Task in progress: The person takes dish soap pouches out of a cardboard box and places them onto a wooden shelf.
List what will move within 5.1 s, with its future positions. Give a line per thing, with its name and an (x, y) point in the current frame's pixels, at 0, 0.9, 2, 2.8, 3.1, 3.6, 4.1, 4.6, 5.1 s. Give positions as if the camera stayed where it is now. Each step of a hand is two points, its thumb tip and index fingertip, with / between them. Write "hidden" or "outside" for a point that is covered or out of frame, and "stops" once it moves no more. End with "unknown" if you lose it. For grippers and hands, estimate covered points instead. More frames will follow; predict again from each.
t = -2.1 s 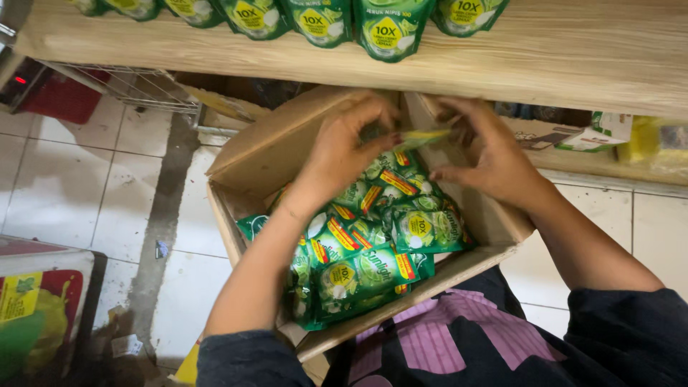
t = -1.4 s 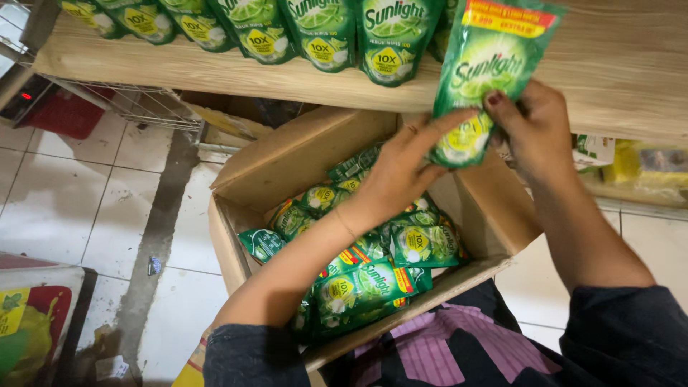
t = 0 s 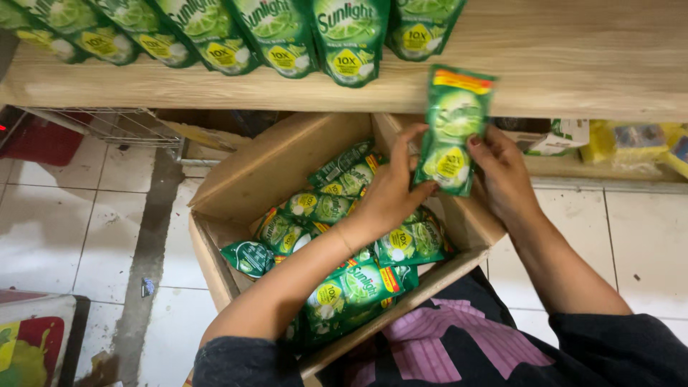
green Sunlight dish soap pouch: (454, 131) (438, 26) (389, 58) stops
green Sunlight dish soap pouch: (411, 241) (411, 241) (384, 220) (407, 243) (413, 239) (381, 176) (424, 184) (436, 168) (420, 159)
left hand: (435, 181)/(419, 123) (379, 188)/(376, 158) (377, 225)/(372, 205) (404, 255)/(417, 226) (371, 247)/(389, 208) (382, 198)/(373, 161) (407, 219)/(400, 179) (416, 223)/(430, 189) (413, 209)/(429, 186)
right hand: (470, 137)/(461, 123) (429, 64)/(452, 32) (392, 219)/(390, 194) (417, 229)/(418, 187) (439, 216)/(447, 201) (405, 201)/(398, 182) (435, 166)/(426, 163) (440, 181)/(436, 156) (438, 210)/(431, 180)

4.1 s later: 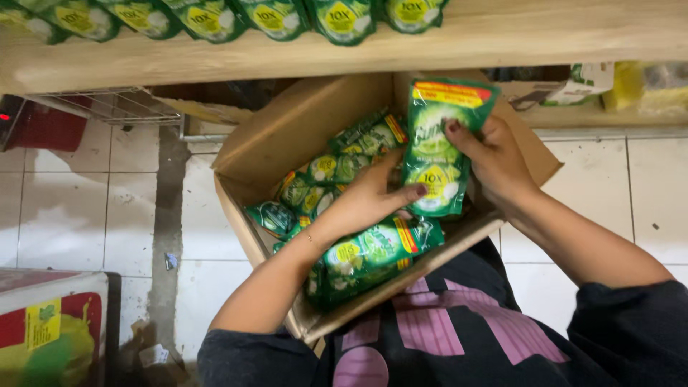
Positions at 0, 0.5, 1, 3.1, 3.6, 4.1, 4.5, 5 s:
green Sunlight dish soap pouch: (442, 147) (453, 127) (435, 119) hidden hidden hidden hidden hidden
green Sunlight dish soap pouch: hidden hidden hidden (363, 164) (358, 147) (398, 120) (413, 121) (418, 86)
left hand: (424, 185)/(414, 144) (435, 189)/(449, 152) (430, 174)/(446, 149) (352, 179)/(352, 166) (348, 134)/(358, 123) (378, 152)/(396, 137) (355, 134)/(395, 132) (368, 146)/(385, 101)
right hand: (452, 127)/(442, 125) (458, 143)/(452, 117) (455, 175)/(448, 143) unknown

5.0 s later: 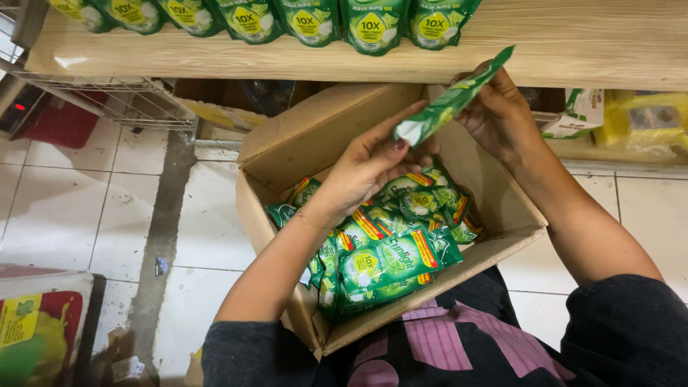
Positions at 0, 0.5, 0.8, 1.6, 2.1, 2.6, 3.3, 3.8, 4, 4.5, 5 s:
green Sunlight dish soap pouch: (454, 99) (430, 116) (406, 156) (420, 161) (487, 101) (500, 55) outside hidden hidden hidden (497, 9)
green Sunlight dish soap pouch: hidden hidden hidden hidden (431, 199) (431, 199) (431, 199) (430, 199) (427, 192) (388, 157) (420, 144)
left hand: (407, 146)/(424, 109) (395, 136)/(410, 117) (391, 139)/(403, 126) (405, 144)/(408, 143) (413, 159)/(423, 138) (411, 170)/(427, 156) (412, 184)/(425, 168) (398, 222)/(408, 189) (395, 197)/(411, 183) (376, 142)/(375, 129) (395, 153)/(382, 109)
right hand: (486, 88)/(480, 75) (469, 119)/(487, 77) (420, 167)/(429, 138) (438, 148)/(444, 131) (540, 66)/(536, 68) unknown

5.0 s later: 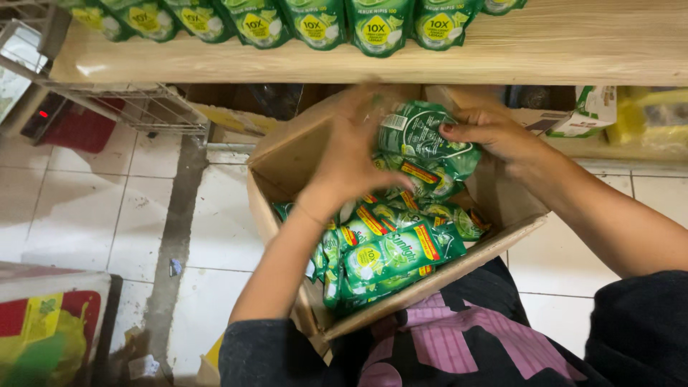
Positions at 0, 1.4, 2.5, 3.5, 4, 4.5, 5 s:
green Sunlight dish soap pouch: (428, 138) (420, 135) (394, 115) (472, 167) (499, 94) outside (509, 14)
left hand: (403, 146)/(389, 102) (417, 152)/(423, 133) (405, 152)/(396, 124) (432, 215)/(435, 169) (407, 173)/(406, 143) (357, 187)/(350, 170) (355, 189)/(344, 166)
right hand: (447, 131)/(438, 135) (433, 163)/(418, 121) (436, 164)/(445, 135) (466, 141)/(463, 137) unknown

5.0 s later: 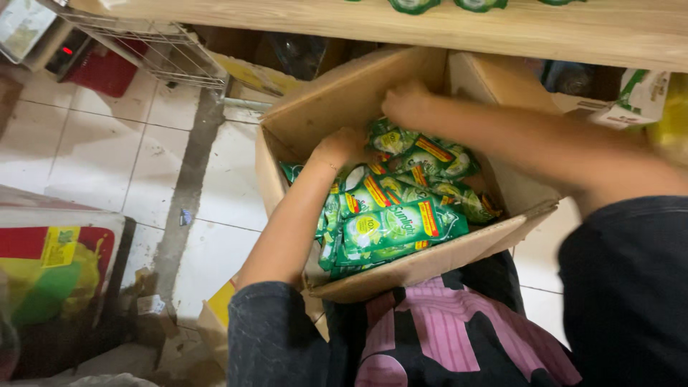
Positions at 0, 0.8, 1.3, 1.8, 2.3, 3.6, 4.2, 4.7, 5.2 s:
green Sunlight dish soap pouch: (355, 175) (421, 117) (438, 133) (436, 124) (431, 98) (687, 15) outside outside outside
green Sunlight dish soap pouch: hidden hidden hidden hidden hidden hidden hidden (384, 156) (377, 140)
left hand: (376, 164)/(368, 139) (415, 129)/(404, 101) (419, 139)/(410, 121) (392, 110)/(385, 102) (426, 136)/(421, 105) (483, 132)/(495, 88) (536, 88)/(556, 28) (367, 181)/(363, 172) (364, 138)/(368, 129)
right hand: (397, 117)/(402, 116) (449, 112)/(450, 98) (449, 125)/(445, 116) (452, 115)/(457, 102) (469, 104)/(489, 48) (658, 55)/(645, 60) (591, 20)/outside (423, 168)/(395, 146) (386, 165)/(365, 119)

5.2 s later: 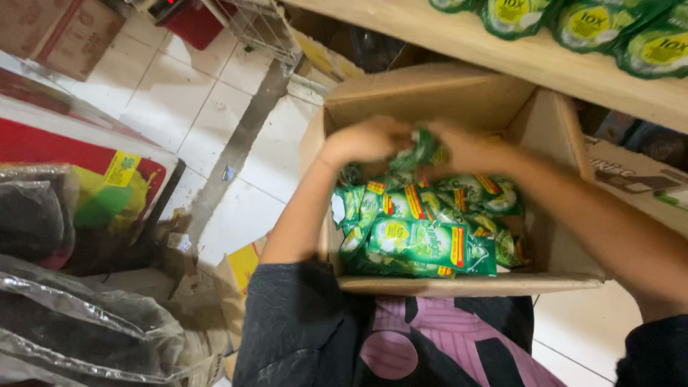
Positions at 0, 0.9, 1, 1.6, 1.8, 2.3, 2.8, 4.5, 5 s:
green Sunlight dish soap pouch: (417, 153) (428, 126) (426, 129) (439, 110) (445, 126) (414, 101) (440, 127) hidden hidden
left hand: (406, 147)/(411, 140) (427, 127)/(425, 105) (426, 129)/(423, 110) (426, 134)/(426, 108) (422, 138)/(416, 130) (414, 102)/(427, 89) (429, 126)/(433, 106) (445, 175)/(458, 152) (420, 185)/(412, 165)
right hand: (420, 179)/(412, 129) (437, 140)/(446, 87) (441, 134)/(446, 93) (465, 89)/(482, 75) (458, 98)/(460, 94) (428, 173)/(432, 147) (460, 108)/(461, 91) unknown

